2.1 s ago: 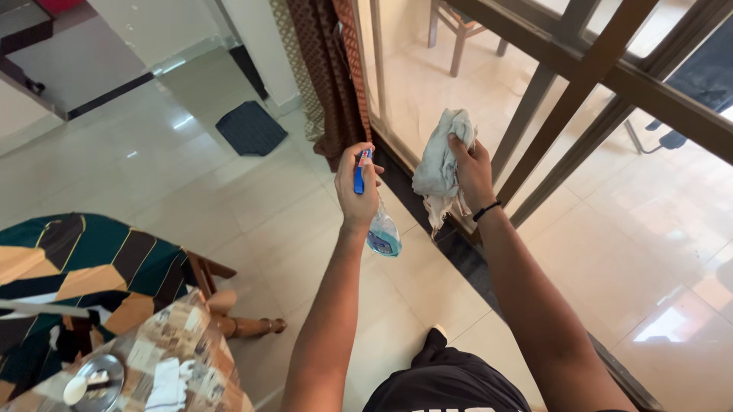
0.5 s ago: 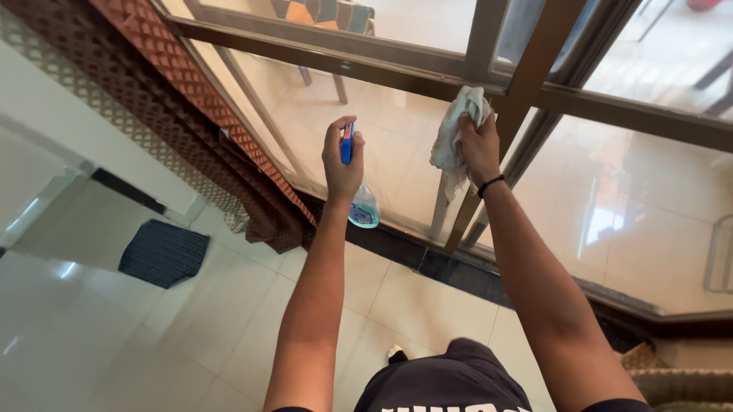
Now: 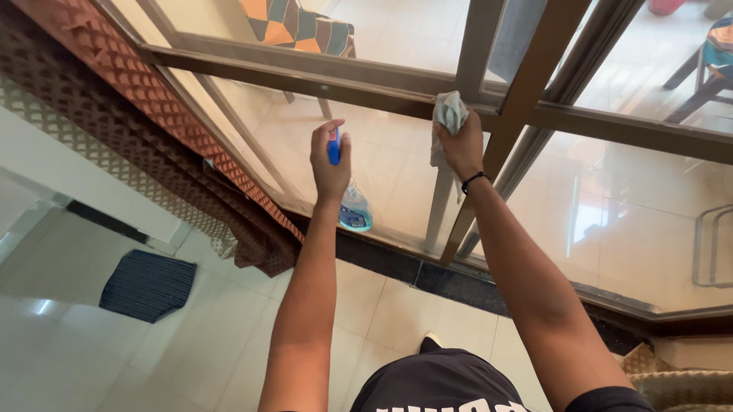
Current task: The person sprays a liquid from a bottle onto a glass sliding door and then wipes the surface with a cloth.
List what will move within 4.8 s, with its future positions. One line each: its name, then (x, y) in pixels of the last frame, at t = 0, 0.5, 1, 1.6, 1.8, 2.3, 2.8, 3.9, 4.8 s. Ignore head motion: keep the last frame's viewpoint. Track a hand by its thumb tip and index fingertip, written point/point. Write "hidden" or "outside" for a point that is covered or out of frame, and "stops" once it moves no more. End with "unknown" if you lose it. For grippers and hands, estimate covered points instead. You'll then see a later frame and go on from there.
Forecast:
spray bottle with blue trigger head: (350, 197) (352, 168) (356, 165) (369, 167) (379, 170) (422, 178) (465, 188) (395, 166) (398, 164)
off-white cleaning cloth: (447, 126) (448, 111) (457, 121) (469, 126) (485, 130) (550, 142) (612, 158) (468, 127) (473, 126)
brown-framed sliding door panel: (321, 86) (321, 86) (335, 91) (343, 92) (351, 93) (389, 100) (428, 110) (448, 120) (456, 121)
left hand: (346, 135)/(343, 122) (352, 107)/(348, 91) (370, 101)/(371, 93) (389, 107)/(391, 95) (404, 110)/(406, 96) (453, 121)/(458, 106) (506, 136)/(513, 120) (417, 112)/(419, 94) (417, 110)/(420, 95)
right hand: (435, 124)/(453, 106) (442, 118)/(454, 105) (458, 130)/(463, 113) (476, 140)/(475, 115) (495, 141)/(494, 117) (557, 157)/(561, 131) (613, 167)/(624, 147) (472, 139)/(478, 113) (481, 141)/(487, 114)

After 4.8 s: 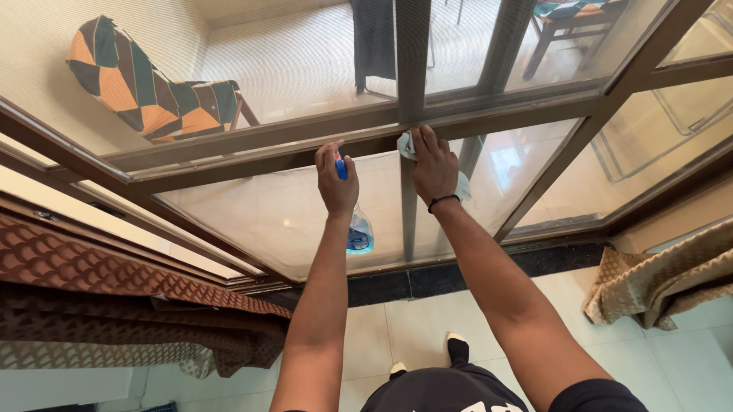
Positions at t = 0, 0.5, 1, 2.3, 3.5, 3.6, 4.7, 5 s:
spray bottle with blue trigger head: (356, 219) (392, 212) (443, 206) (412, 213) (350, 224) (351, 223) (427, 210) (452, 209)
off-white cleaning cloth: (408, 147) (450, 137) (509, 127) (471, 138) (416, 150) (418, 149) (506, 131) (537, 128)
brown-framed sliding door panel: (374, 142) (416, 134) (468, 125) (493, 127) (472, 124) (476, 124) (559, 109) (592, 107)
left hand: (346, 157)/(342, 142) (389, 152)/(388, 135) (447, 143)/(445, 126) (405, 155)/(404, 136) (334, 166)/(327, 144) (336, 165)/(329, 144) (423, 151)/(421, 129) (454, 149)/(453, 128)
right hand: (421, 156)/(415, 130) (463, 147)/(460, 122) (519, 136)/(519, 112) (482, 150)/(478, 121) (432, 159)/(424, 127) (434, 158)/(426, 126) (519, 143)/(519, 109) (547, 143)/(551, 106)

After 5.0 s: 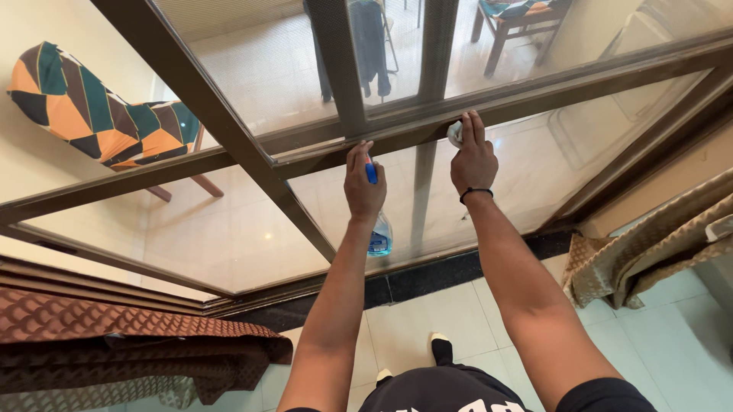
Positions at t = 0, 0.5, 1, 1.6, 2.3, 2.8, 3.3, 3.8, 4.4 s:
spray bottle with blue trigger head: (379, 222) (391, 225) (351, 229) (332, 228) (354, 223) (388, 219) (391, 218) (360, 217) (249, 283)
off-white cleaning cloth: (456, 135) (478, 130) (383, 157) (374, 157) (403, 149) (442, 140) (447, 140) (430, 179) (345, 213)
brown-framed sliding door panel: (502, 111) (522, 105) (498, 108) (487, 109) (511, 103) (548, 95) (546, 93) (510, 99) (510, 99)
left hand: (375, 163)/(370, 142) (395, 167)/(393, 140) (342, 174)/(331, 149) (321, 176)/(309, 153) (349, 167)/(341, 145) (389, 162)/(386, 139) (393, 160)/(389, 137) (345, 169)/(338, 149) (207, 235)/(197, 210)
right hand: (467, 148)/(465, 113) (491, 147)/(491, 107) (402, 165)/(386, 134) (390, 168)/(373, 136) (417, 160)/(403, 129) (455, 151)/(445, 119) (460, 153)/(448, 119) (439, 160)/(439, 124) (340, 183)/(349, 155)

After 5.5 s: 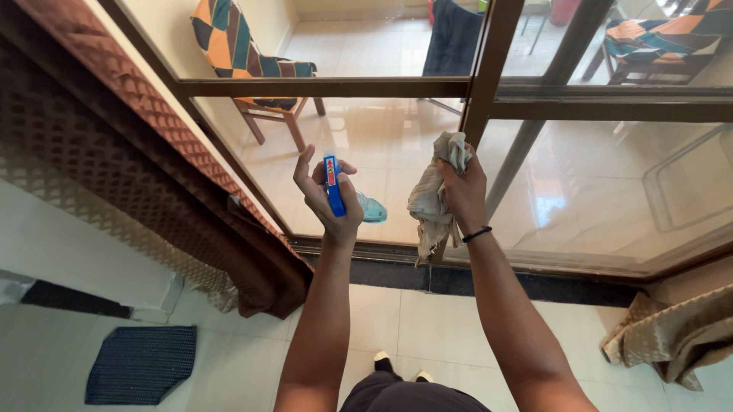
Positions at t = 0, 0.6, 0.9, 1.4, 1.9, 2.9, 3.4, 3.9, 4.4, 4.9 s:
spray bottle with blue trigger head: (353, 199) (273, 205) (243, 207) (233, 203) (253, 194) (283, 206) (305, 214) (363, 232) (460, 267) (538, 297)
off-white cleaning cloth: (435, 191) (374, 191) (345, 192) (338, 195) (350, 193) (374, 201) (396, 217) (452, 257) (547, 310) (623, 354)
left hand: (341, 173)/(310, 146) (257, 181)/(223, 155) (228, 180)/(204, 154) (216, 173)/(193, 152) (249, 173)/(230, 143) (290, 172)/(285, 143) (312, 171)/(305, 151) (381, 191)/(376, 169) (488, 226)/(487, 202) (579, 263)/(582, 237)
right hand: (441, 161)/(451, 140) (378, 162)/(384, 145) (349, 163)/(355, 145) (342, 164)/(350, 148) (356, 163)/(367, 147) (385, 172)/(397, 157) (407, 190)/(422, 175) (473, 232)/(490, 221) (578, 285)/(596, 279) (670, 335)/(690, 328)

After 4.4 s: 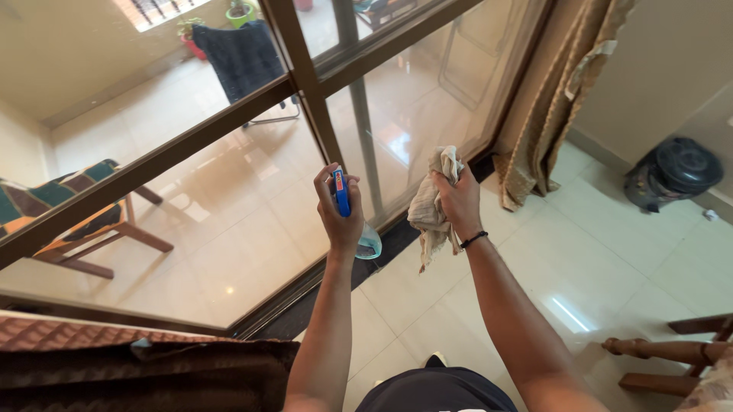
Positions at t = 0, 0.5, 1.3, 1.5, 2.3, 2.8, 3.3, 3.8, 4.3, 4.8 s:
spray bottle with blue trigger head: (359, 225) (422, 199) (465, 171) (484, 160) (624, 167) outside outside outside outside outside
off-white cleaning cloth: (433, 204) (488, 190) (534, 194) (553, 195) (661, 256) outside outside outside outside outside
left hand: (351, 181)/(336, 165) (422, 157)/(410, 140) (476, 137)/(470, 116) (498, 133)/(496, 109) (635, 170)/(647, 140) outside outside outside outside outside
right hand: (435, 172)/(440, 160) (497, 158)/(502, 145) (556, 164)/(567, 152) (576, 166)/(591, 157) (709, 237)/outside outside outside outside outside outside

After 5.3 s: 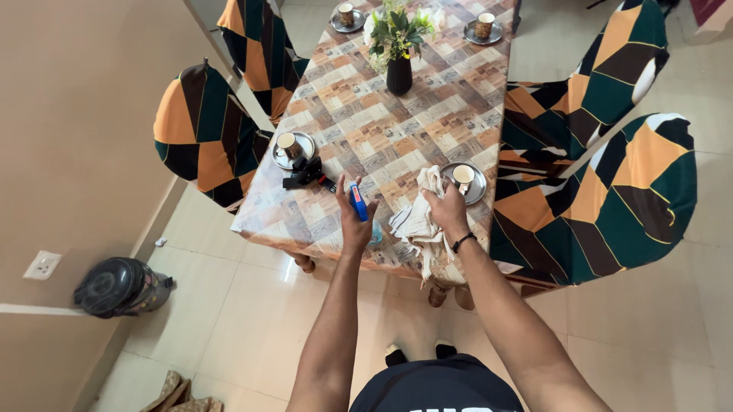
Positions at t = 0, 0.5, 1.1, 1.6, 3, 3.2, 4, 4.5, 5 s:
spray bottle with blue trigger head: (368, 220) (367, 213) (339, 305) stops
off-white cleaning cloth: (425, 215) (424, 214) (424, 210) (411, 224) (295, 323) (276, 361) outside outside outside
left hand: (376, 201)/(342, 176) (378, 196)/(347, 172) (379, 205)/(343, 174) (305, 219)/(299, 211) outside outside outside outside outside
right hand: (425, 191)/(431, 182) (425, 190)/(432, 184) (423, 186)/(430, 179) (405, 194)/(408, 185) (274, 298)/(266, 283) (248, 336)/(240, 322) outside outside outside

